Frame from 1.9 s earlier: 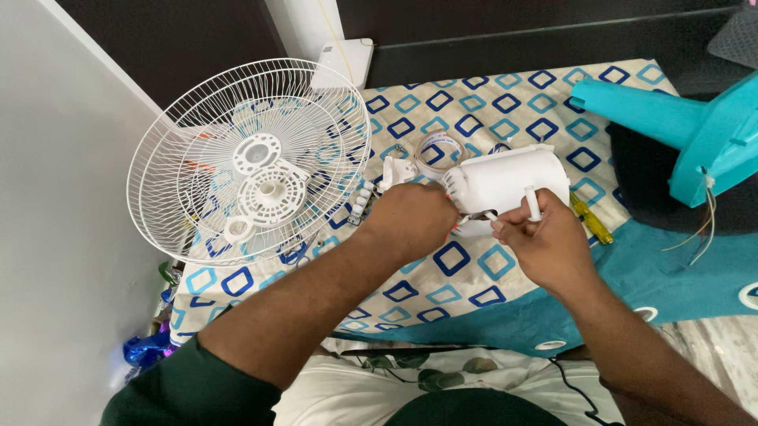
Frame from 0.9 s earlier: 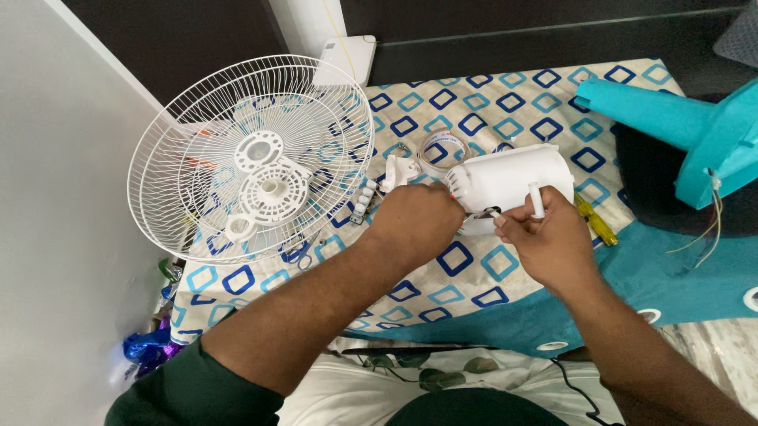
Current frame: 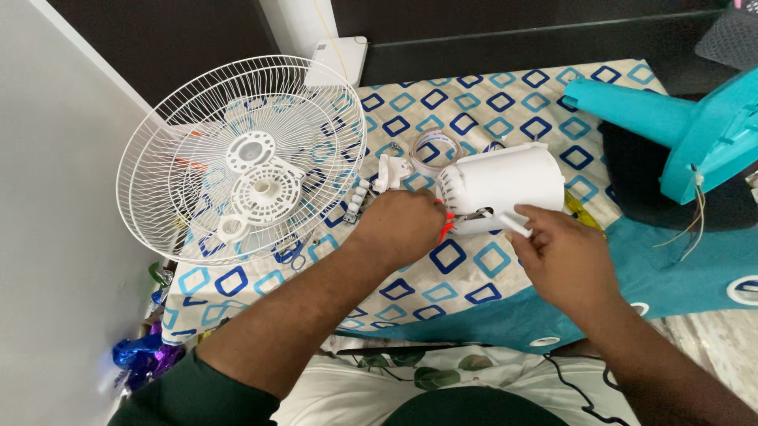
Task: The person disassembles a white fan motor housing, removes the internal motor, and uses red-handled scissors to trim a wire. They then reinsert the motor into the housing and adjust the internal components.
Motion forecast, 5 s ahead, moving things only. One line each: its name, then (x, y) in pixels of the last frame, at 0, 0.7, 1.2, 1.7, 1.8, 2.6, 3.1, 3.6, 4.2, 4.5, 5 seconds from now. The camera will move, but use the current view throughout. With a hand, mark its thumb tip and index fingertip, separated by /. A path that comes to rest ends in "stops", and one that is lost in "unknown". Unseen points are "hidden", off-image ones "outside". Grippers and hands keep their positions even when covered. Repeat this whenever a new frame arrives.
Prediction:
white plastic stick knob: (514, 225) (510, 227) (503, 227) (497, 223) (500, 225) (499, 229) (498, 228) stops
right hand: (511, 237)/(520, 213) (508, 242)/(518, 228) (500, 248)/(509, 228) (503, 221)/(498, 237) (512, 217)/(500, 238) (500, 251)/(510, 236) (510, 226)/(494, 251) (494, 239)/(515, 227) (520, 216)/(499, 242) (499, 239)/(517, 230) (509, 221)/(499, 251)

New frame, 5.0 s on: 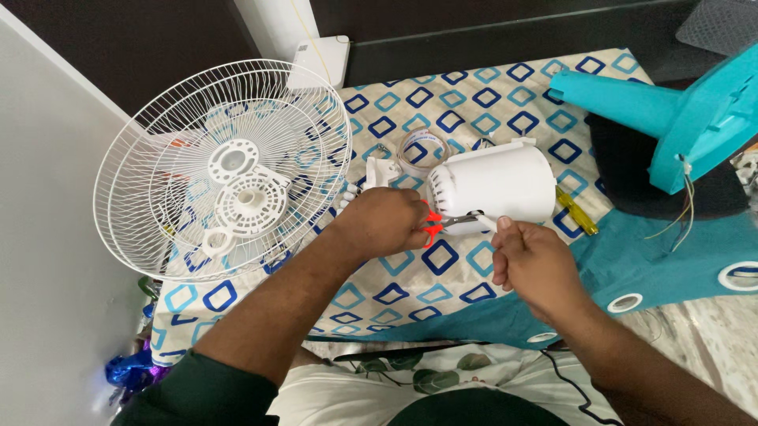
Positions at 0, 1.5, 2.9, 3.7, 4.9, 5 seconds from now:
right hand: (501, 221)/(492, 251) (488, 239)/(502, 230) (497, 244)/(495, 237) (497, 228)/(487, 245) (488, 243)/(504, 218) (483, 256)/(510, 218)

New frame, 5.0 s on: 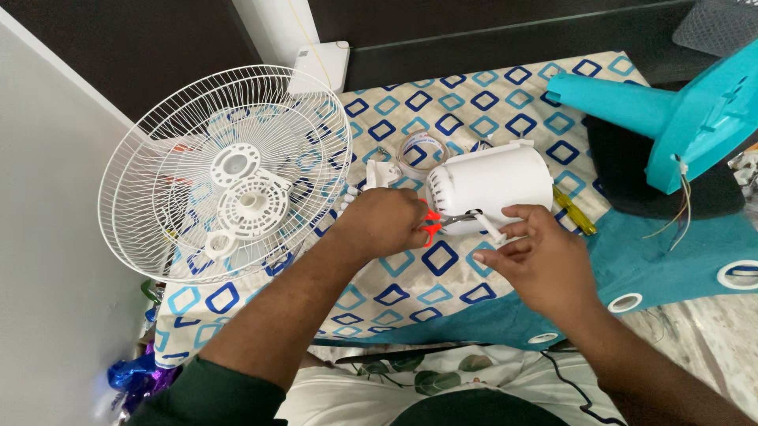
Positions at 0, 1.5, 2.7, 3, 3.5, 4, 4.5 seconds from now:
left hand: (420, 240)/(411, 222) (420, 243)/(405, 229) (426, 247)/(417, 232) (426, 245)/(414, 233) (425, 247)/(412, 237) (424, 246)/(408, 238) (424, 238)/(409, 230)
right hand: (481, 255)/(507, 218) (501, 248)/(504, 250) (482, 251)/(500, 250) (501, 246)/(518, 245) (493, 246)/(514, 247) (495, 233)/(493, 248) (490, 229)/(493, 237)

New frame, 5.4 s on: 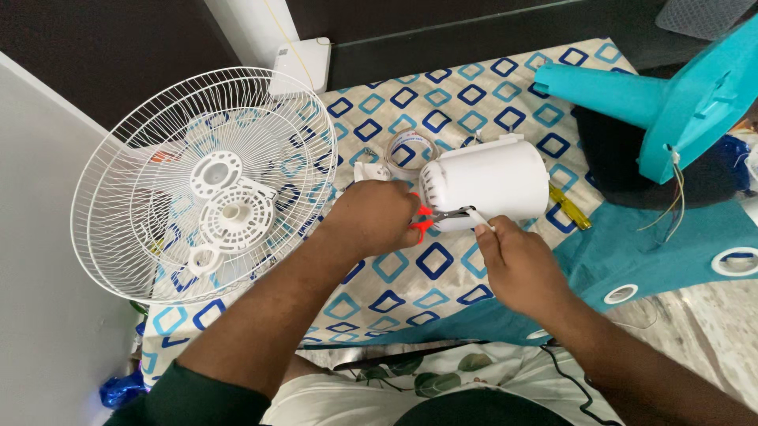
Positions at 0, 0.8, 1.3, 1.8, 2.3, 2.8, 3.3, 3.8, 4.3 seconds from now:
red-handled scissors: (431, 218) (433, 224) (434, 230) (434, 228) (434, 226) (430, 221) (423, 223) (411, 221) (388, 217)
white plastic stick knob: (481, 221) (479, 222) (483, 230) (487, 228) (485, 222) (494, 223) (484, 236) (476, 250) (474, 225)
left hand: (410, 240)/(400, 217) (416, 242)/(402, 227) (417, 244)/(406, 230) (417, 244)/(406, 229) (420, 247)/(406, 223) (414, 245)/(403, 212) (420, 241)/(408, 219) (421, 239)/(403, 218) (388, 239)/(374, 214)
right hand: (479, 230)/(484, 242) (478, 231)/(482, 248) (479, 244)/(499, 239) (486, 241)/(499, 239) (489, 233)/(498, 240) (499, 225)/(490, 231) (495, 246)/(486, 240) (463, 243)/(475, 228) (459, 226)/(477, 220)

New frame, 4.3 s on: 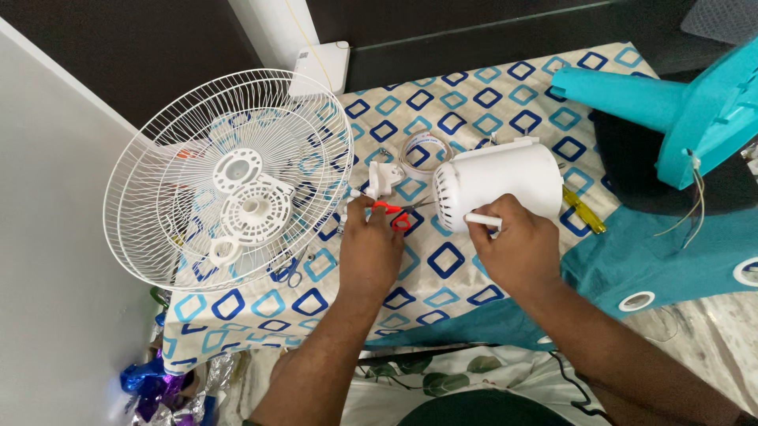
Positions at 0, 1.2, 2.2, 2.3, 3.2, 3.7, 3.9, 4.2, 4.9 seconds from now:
white plastic stick knob: (483, 220) (524, 195) (488, 218) stops
left hand: (399, 233)/(385, 209) (475, 213)/(471, 199) (474, 214)/(473, 201) (473, 215)/(472, 201) (473, 216)/(472, 202) (475, 217)/(473, 204) (474, 216)/(472, 204) (473, 218)/(473, 205) (471, 216)/(449, 161)
right hand: (469, 221)/(486, 216) (488, 207)/(502, 194) (487, 238)/(508, 230) (485, 238)/(510, 234) (490, 236)/(507, 224) (480, 226)/(496, 258) (493, 207)/(484, 247) (489, 232)/(490, 246) (481, 223)/(496, 227)

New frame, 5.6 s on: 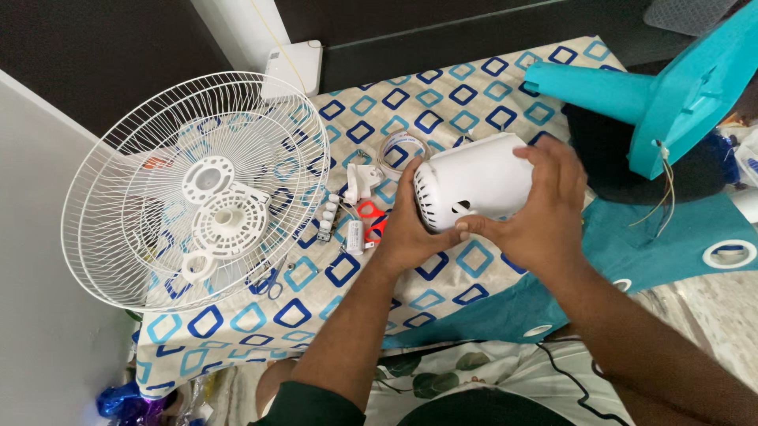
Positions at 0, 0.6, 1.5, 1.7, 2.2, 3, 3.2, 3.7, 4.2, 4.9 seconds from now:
left hand: (468, 235)/(416, 157) (461, 227)/(424, 160) (457, 203)/(426, 164) (456, 203)/(426, 164) (456, 202)/(423, 165) (447, 211)/(417, 161) (446, 210)/(417, 161) (464, 246)/(426, 163) stops
right hand: (463, 224)/(520, 149) (458, 238)/(472, 169) (452, 227)/(468, 172) (455, 226)/(471, 171) (453, 231)/(470, 172) (453, 234)/(475, 217) (455, 230)/(479, 221) (459, 227)/(478, 233) (455, 240)/(479, 231) (459, 235)/(481, 237)

